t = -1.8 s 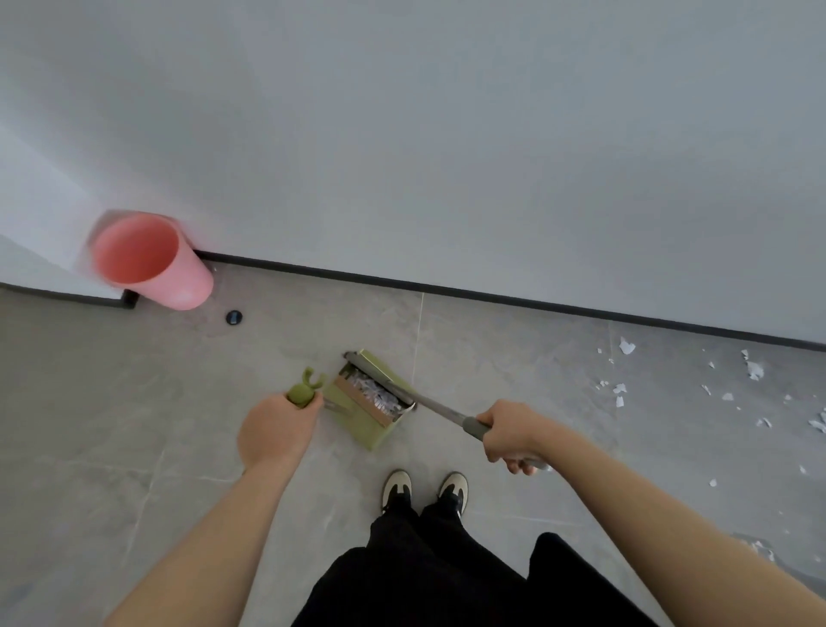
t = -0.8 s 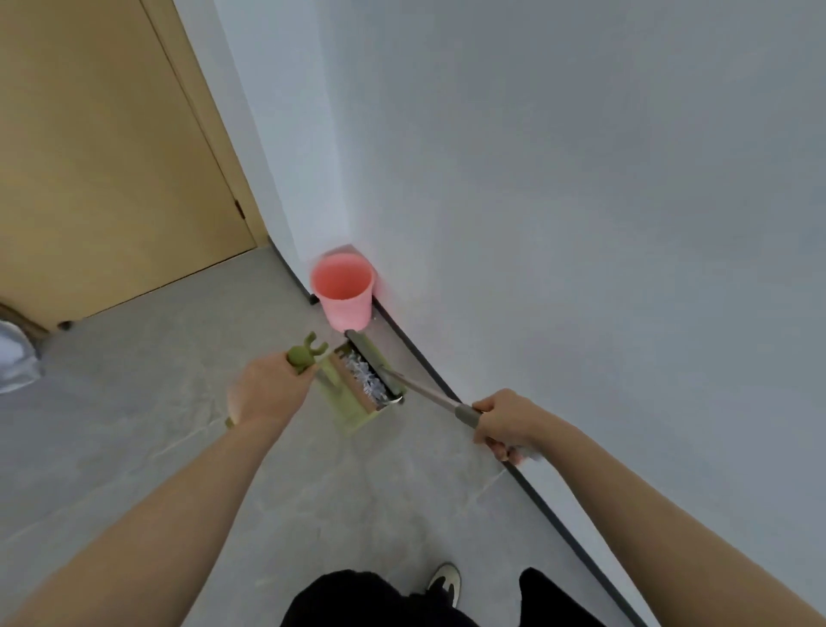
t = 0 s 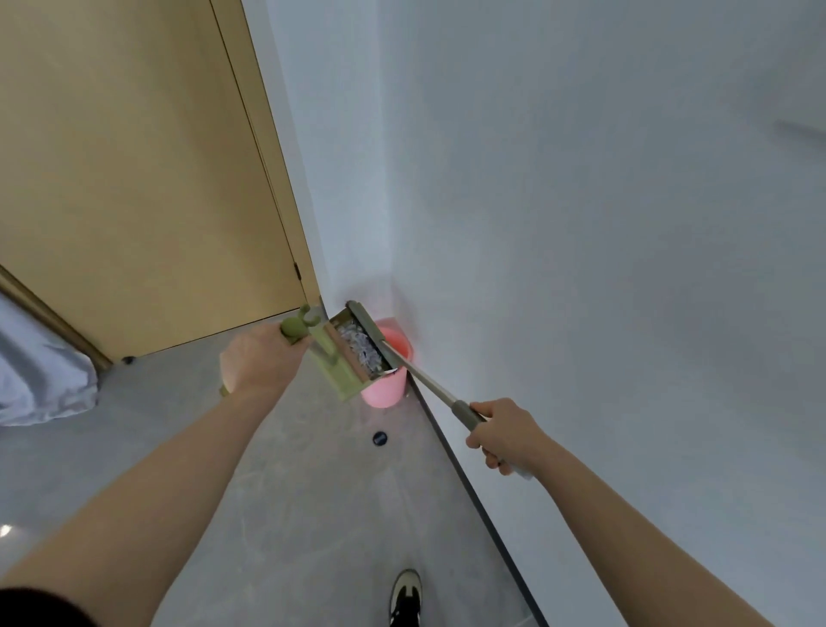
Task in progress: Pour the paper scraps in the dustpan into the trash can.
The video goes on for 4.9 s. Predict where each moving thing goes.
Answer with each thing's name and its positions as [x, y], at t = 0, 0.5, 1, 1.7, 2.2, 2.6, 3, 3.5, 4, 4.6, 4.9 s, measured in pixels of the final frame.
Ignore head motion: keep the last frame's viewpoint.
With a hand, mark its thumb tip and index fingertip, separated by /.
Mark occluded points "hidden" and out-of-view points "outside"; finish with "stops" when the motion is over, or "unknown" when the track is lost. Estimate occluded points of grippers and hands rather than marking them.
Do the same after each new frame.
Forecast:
green long-handled dustpan: [342, 359] [347, 292] [350, 287] [355, 290] [356, 292] [357, 297] [359, 296] [354, 284] stops
grey broom: [418, 372] [410, 310] [415, 311] [424, 320] [423, 318] [429, 317] [439, 333] [433, 327] [429, 315] [425, 321] [421, 321]
bunch of white paper scraps: [361, 346] [361, 289] [374, 293] [377, 295] [377, 297] [379, 302] [378, 308] [377, 307] [376, 326] hidden hidden
left hand: [307, 332]/[287, 354] [333, 289]/[318, 305] [349, 372]/[345, 355] [397, 387]/[369, 401] [390, 392]/[367, 400] [370, 383]/[363, 384] [360, 357]/[361, 361] [353, 369]/[355, 369] [359, 361]/[358, 369] stops
right hand: [477, 443]/[463, 419] [452, 363]/[441, 352] [457, 368]/[446, 358] [472, 375]/[459, 369] [466, 366]/[459, 354] [475, 356]/[467, 349] [483, 366]/[475, 362] [477, 361]/[469, 356] [470, 343]/[464, 339] [471, 351]/[464, 350] [464, 353]/[458, 350]

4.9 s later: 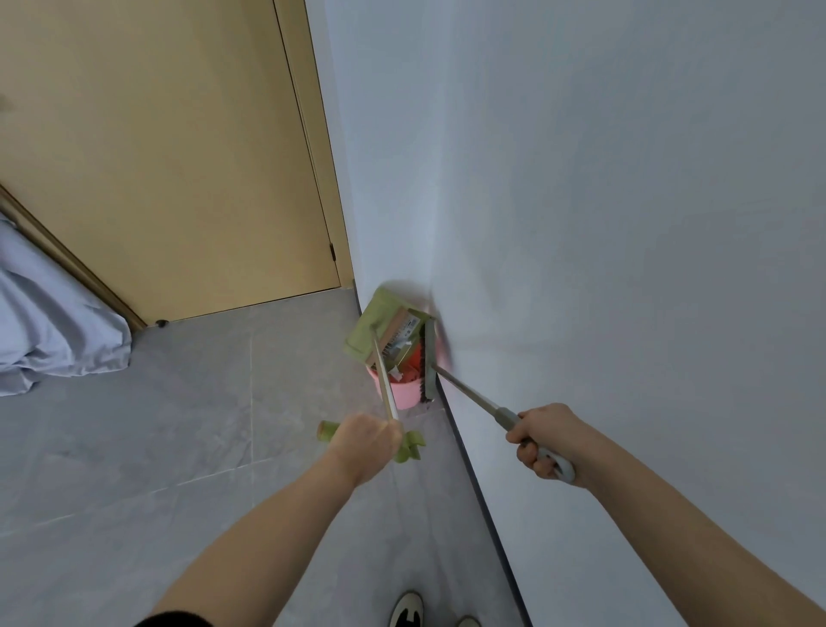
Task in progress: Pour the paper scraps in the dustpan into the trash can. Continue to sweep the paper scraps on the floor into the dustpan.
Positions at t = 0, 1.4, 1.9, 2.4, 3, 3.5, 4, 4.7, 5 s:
green long-handled dustpan: [383, 327] [387, 340] [402, 399] [360, 501] outside outside hidden hidden hidden
grey broom: [465, 388] [478, 407] [488, 441] [448, 527] outside outside hidden hidden hidden
left hand: [386, 426]/[386, 423] [368, 409]/[371, 412] [380, 410]/[362, 427] [352, 456]/[320, 450] outside outside unknown
right hand: [517, 445]/[508, 434] [527, 462]/[522, 453] [540, 492]/[536, 483] [493, 578]/[483, 581] outside outside unknown

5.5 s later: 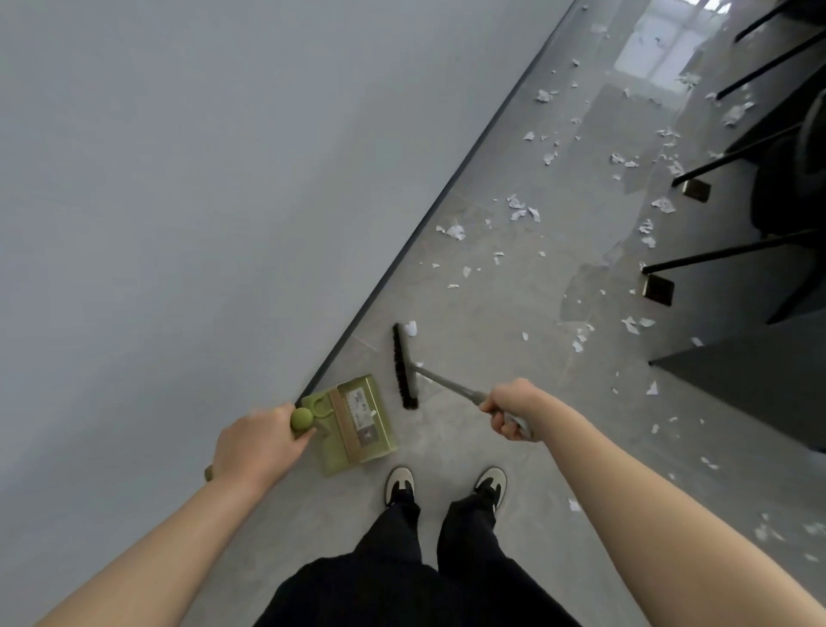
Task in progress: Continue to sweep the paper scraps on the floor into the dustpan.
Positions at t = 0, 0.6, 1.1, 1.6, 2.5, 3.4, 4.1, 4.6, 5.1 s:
green long-handled dustpan: [348, 424] [480, 398] [579, 374] [568, 329] [532, 274] [520, 266] [509, 264] [503, 267] [504, 243]
grey broom: [439, 379] [606, 397] [710, 384] [724, 368] [673, 284] [603, 264] [619, 288] [557, 273] [586, 233]
bunch of white paper scraps: [418, 366] [593, 348] [689, 390] [676, 352] [676, 352] [585, 243] [574, 242] [515, 245] [506, 230]
left hand: [316, 418]/[293, 431] [455, 373]/[433, 372] [551, 353]/[525, 353] [536, 308]/[512, 310] [499, 248]/[477, 253] [493, 244]/[472, 249] [483, 245]/[463, 249] [486, 243]/[466, 244] [474, 230]/[457, 238]
right hand: [490, 414]/[488, 413] [657, 440]/[654, 435] [753, 435]/[755, 431] [722, 394]/[730, 389] [663, 311]/[670, 308] [624, 325]/[623, 318] [629, 336]/[631, 331] [605, 314]/[589, 317] [627, 271]/[614, 278]

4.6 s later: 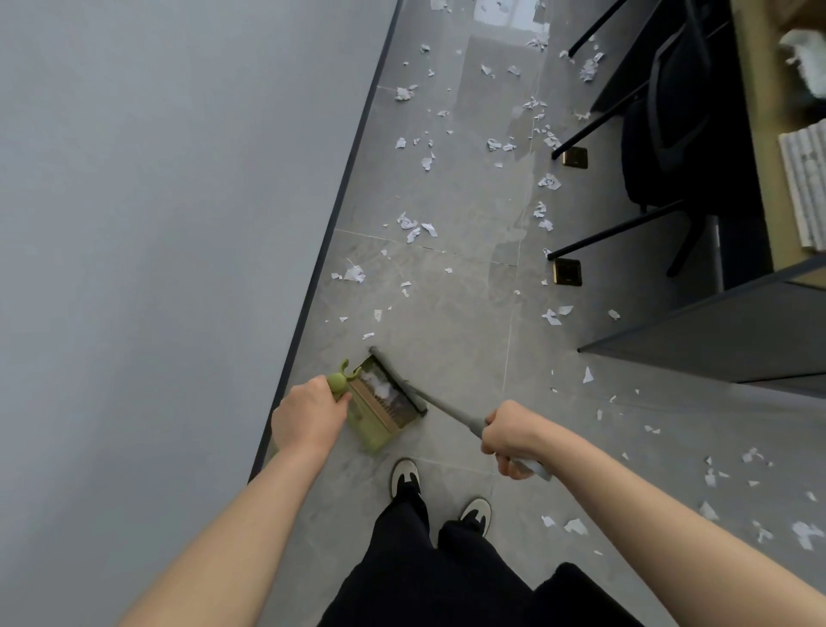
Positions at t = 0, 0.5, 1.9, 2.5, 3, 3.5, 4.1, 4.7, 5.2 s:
green long-handled dustpan: [376, 410] [367, 385] [400, 263] [381, 279] [379, 304] [375, 341] [350, 365] [338, 368] [331, 376]
grey broom: [436, 402] [455, 343] [450, 174] [420, 177] [402, 190] [405, 256] [441, 254] [388, 312] [380, 308]
bunch of white paper scraps: [379, 387] [364, 369] [392, 241] [371, 259] [370, 284] [365, 324] [341, 347] [329, 346] [326, 360]
left hand: [347, 390]/[325, 397] [325, 387]/[309, 399] [353, 285]/[348, 304] [346, 304]/[344, 325] [343, 334]/[338, 358] [332, 369]/[327, 392] [310, 389]/[304, 411] [294, 385]/[284, 408] [289, 405]/[281, 429]
right hand: [498, 451]/[485, 449] [509, 386]/[499, 390] [479, 193]/[474, 182] [467, 189]/[460, 191] [449, 203]/[455, 210] [466, 235]/[467, 245] [491, 266]/[483, 258] [459, 305]/[454, 319] [452, 292]/[449, 306]

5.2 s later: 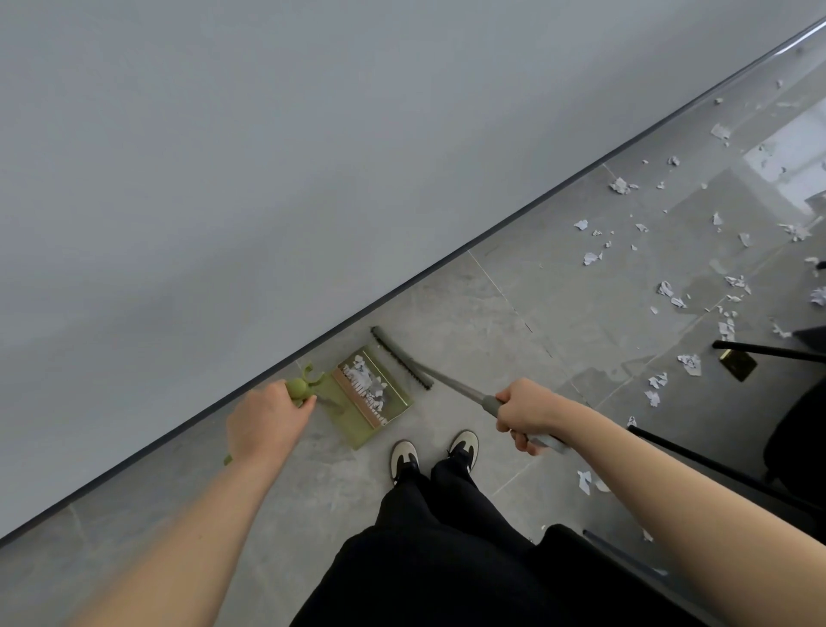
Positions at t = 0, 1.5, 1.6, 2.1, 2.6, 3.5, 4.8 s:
green long-handled dustpan: [360, 397] [486, 338] [514, 324] [590, 274] [618, 212] [741, 137] [766, 119]
grey broom: [443, 379] [613, 358] [638, 347] [671, 297] [683, 230] [776, 157] outside
bunch of white paper scraps: [366, 384] [492, 328] [521, 314] [595, 264] [623, 205] [744, 131] [771, 115]
left hand: [311, 393]/[290, 405] [445, 320]/[422, 332] [473, 303]/[448, 315] [553, 257]/[532, 267] [589, 196]/[569, 206] [708, 120]/[704, 122] [743, 94]/[723, 98]
right hand: [513, 425]/[500, 430] [642, 401]/[646, 395] [674, 391]/[670, 385] [715, 335]/[712, 327] [730, 260]/[722, 259] [820, 186]/[812, 184] outside

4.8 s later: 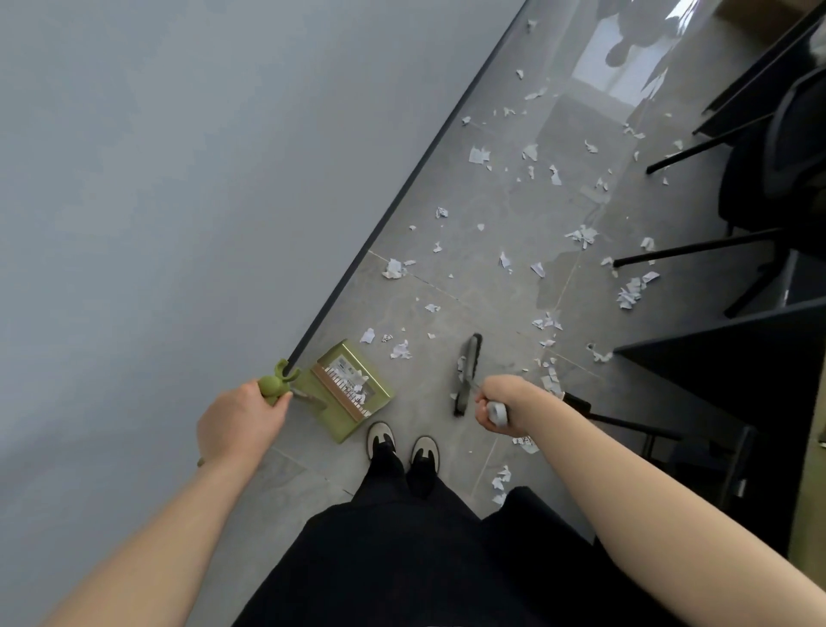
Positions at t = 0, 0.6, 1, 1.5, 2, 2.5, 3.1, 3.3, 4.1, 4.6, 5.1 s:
green long-handled dustpan: [341, 392] [299, 393] [320, 374] [376, 328] [405, 323] [393, 342] [358, 381] [351, 388] [341, 414] [369, 387] [408, 372]
grey broom: [471, 383] [426, 327] [488, 316] [475, 254] [479, 207] [453, 248] [451, 284] [451, 300] [408, 373] [507, 374] [547, 384]
bunch of white paper scraps: [347, 380] [305, 382] [325, 363] [378, 319] [405, 313] [395, 331] [360, 370] [353, 376] [342, 400] [372, 378] [413, 363]
left hand: [284, 392]/[265, 403] [257, 386]/[237, 398] [274, 370]/[255, 385] [330, 343]/[318, 365] [359, 344]/[352, 367] [353, 363]/[336, 386] [316, 398]/[298, 417] [308, 407]/[288, 428] [294, 431]/[281, 450] [324, 395]/[312, 412] [357, 377]/[340, 395]
right hand: [483, 404]/[482, 397] [455, 354]/[451, 347] [506, 340]/[505, 333] [495, 274]/[488, 267] [501, 231]/[505, 226] [511, 260]/[508, 270] [504, 297]/[498, 302] [498, 324]/[494, 328] [494, 385]/[475, 381] [572, 395]/[566, 397] [577, 417]/[570, 413]

